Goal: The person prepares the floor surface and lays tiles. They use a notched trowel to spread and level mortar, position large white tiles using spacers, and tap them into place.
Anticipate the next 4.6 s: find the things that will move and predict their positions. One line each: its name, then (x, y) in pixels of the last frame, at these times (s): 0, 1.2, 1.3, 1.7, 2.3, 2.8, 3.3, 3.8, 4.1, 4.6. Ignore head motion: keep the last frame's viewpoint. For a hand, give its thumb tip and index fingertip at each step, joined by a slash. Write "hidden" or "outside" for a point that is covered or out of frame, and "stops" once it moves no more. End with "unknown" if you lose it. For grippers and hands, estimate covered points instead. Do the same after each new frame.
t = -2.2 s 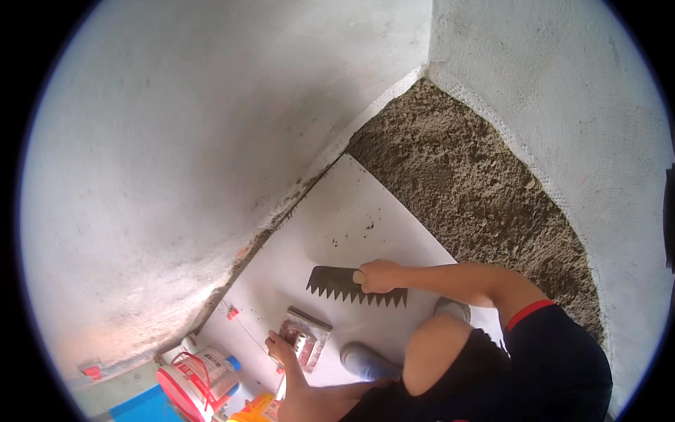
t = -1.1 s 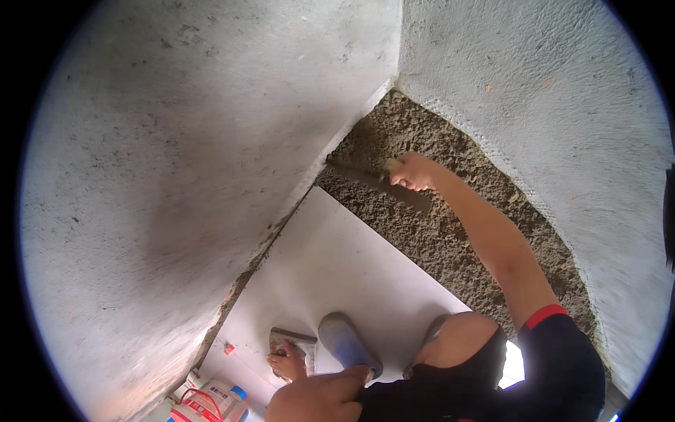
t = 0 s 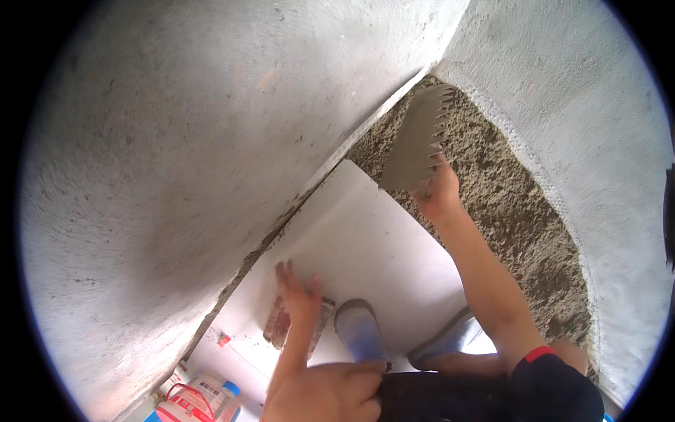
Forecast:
notched steel trowel with wooden handle: (416, 140) (404, 167) (423, 158) (415, 160) (393, 161) (420, 165) (449, 151) (479, 113) (445, 114) (459, 104)
left hand: (317, 278)/(289, 264) (332, 243)/(318, 220) (331, 245)/(317, 222) unknown
right hand: (433, 154)/(420, 153) (426, 193)/(427, 182) (434, 187)/(434, 173) (427, 178)/(433, 166) (416, 178)/(414, 176) (441, 185)/(445, 167) (462, 165)/(456, 151) (488, 125)/(489, 125) (475, 125)/(475, 125) (485, 113)/(486, 115)

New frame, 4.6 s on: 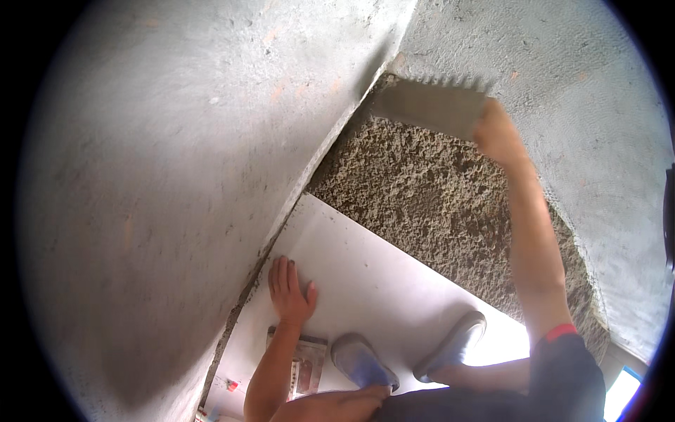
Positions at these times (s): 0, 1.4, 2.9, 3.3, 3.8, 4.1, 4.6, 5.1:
notched steel trowel with wooden handle: (432, 107) (442, 99) (394, 141) (410, 148) (419, 179) (381, 190) (397, 191) (384, 186)
right hand: (464, 115)/(464, 115) (470, 112)/(467, 107) (408, 158)/(408, 149) (431, 163)/(436, 155) (431, 205)/(433, 189) (401, 208)/(400, 203) (410, 211)/(412, 199) (400, 198)/(403, 190)

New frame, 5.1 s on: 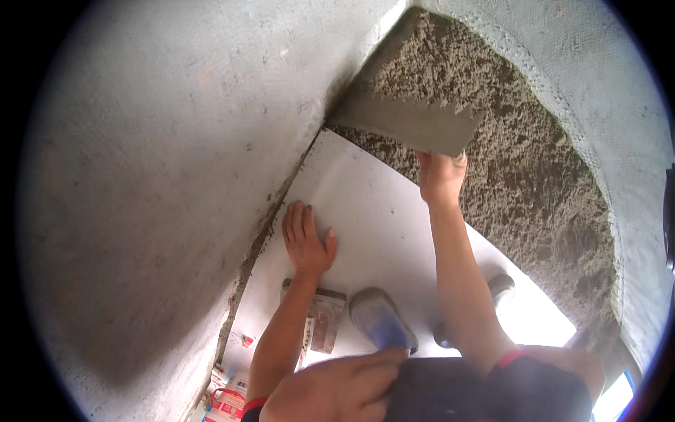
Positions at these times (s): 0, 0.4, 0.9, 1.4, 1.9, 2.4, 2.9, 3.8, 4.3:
notched steel trowel with wooden handle: (409, 124) (467, 124) (456, 134) (402, 131) (397, 118) (406, 111) (495, 122) (568, 229) (554, 226)
left hand: (330, 226)/(309, 205) (328, 232)/(305, 212) (328, 231)/(306, 211) (333, 231)/(310, 211) (332, 229)/(310, 208) (330, 230)/(310, 209) (350, 208)/(316, 187) (352, 171)/(333, 147) (354, 168)/(336, 147)
right hand: (428, 139)/(430, 130) (493, 145)/(488, 129) (463, 160)/(464, 147) (419, 146)/(420, 139) (412, 138)/(413, 130) (426, 125)/(426, 118) (533, 141)/(522, 128) (558, 229)/(553, 228) (528, 225)/(528, 230)

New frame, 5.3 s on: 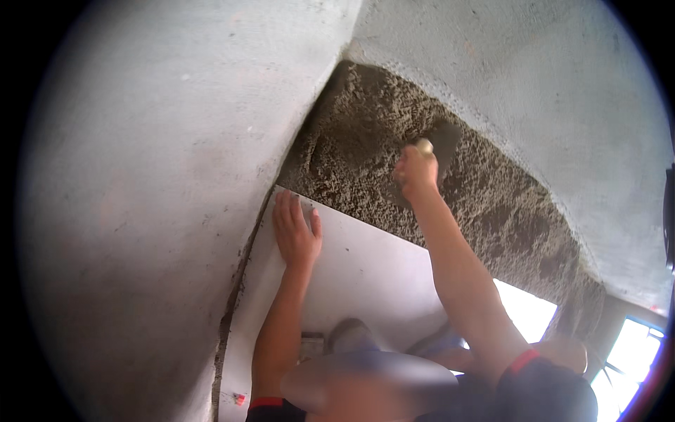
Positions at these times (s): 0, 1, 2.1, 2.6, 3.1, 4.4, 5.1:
notched steel trowel with wooden handle: (430, 156) (384, 104) (366, 132) (396, 95) (371, 103) (400, 141) (389, 120)
left hand: (315, 212)/(297, 197) (313, 211)/(294, 198) (310, 211)/(294, 198) (313, 210)/(296, 198) (312, 210)/(294, 197) (301, 213)/(281, 202) (313, 207)/(294, 197)
right hand: (402, 150)/(406, 153) (375, 143)/(380, 124) (367, 167)/(377, 160) (419, 117)/(427, 103) (396, 111)/(398, 103) (396, 175)/(396, 170) (353, 118)/(362, 118)

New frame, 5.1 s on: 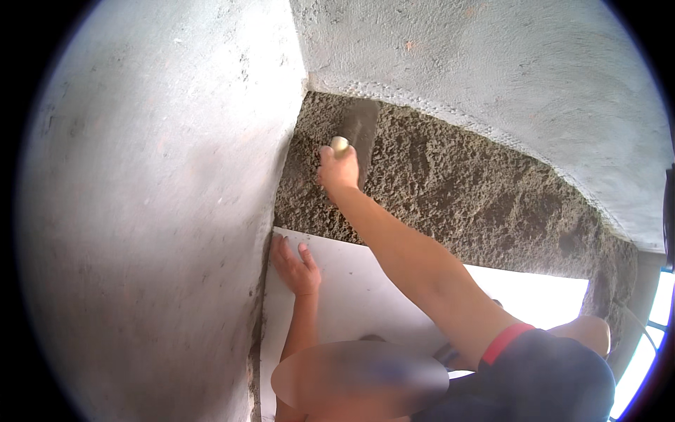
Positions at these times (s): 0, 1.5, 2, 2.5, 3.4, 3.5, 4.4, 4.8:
notched steel trowel with wooden handle: (356, 142) (338, 142) (324, 184) (323, 211) (468, 163) (427, 133) (485, 214) (524, 221)
left hand: (303, 244)/(285, 238) (298, 246)/(277, 241) (299, 242)/(276, 238) (293, 246)/(272, 242) (292, 247)/(272, 242) (292, 248)/(271, 243) (280, 251)/(261, 244) (281, 252)/(261, 246)
right hand: (322, 151)/(331, 148) (362, 176)/(355, 160) (355, 210)/(348, 196) (349, 251)/(343, 236) (454, 197)/(458, 180) (431, 172)/(429, 159) (478, 246)/(480, 238) (521, 238)/(522, 235)

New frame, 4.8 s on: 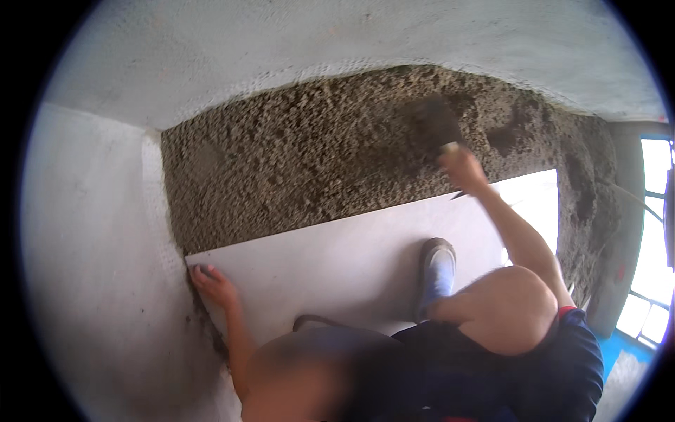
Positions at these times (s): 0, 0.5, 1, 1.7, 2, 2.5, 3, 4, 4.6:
notched steel trowel with wooden handle: (441, 135) (360, 211) (360, 205) (252, 230) (355, 210) (432, 190) (390, 206) (541, 177) (555, 145)
left hand: (209, 266)/(196, 267) (217, 262)/(199, 270) (220, 262)/(203, 268) (222, 254)/(206, 257) (218, 266)/(203, 269) (216, 263)/(199, 268) (239, 329)/(228, 327) (353, 268)/(340, 264) (286, 288)/(276, 298)
right hand: (443, 155)/(446, 152) (374, 192)/(369, 172) (374, 189)/(390, 185) (244, 221)/(254, 217) (346, 192)/(357, 193) (440, 173)/(442, 168) (396, 191)/(397, 192) (550, 161)/(550, 162) (554, 155)/(550, 158)

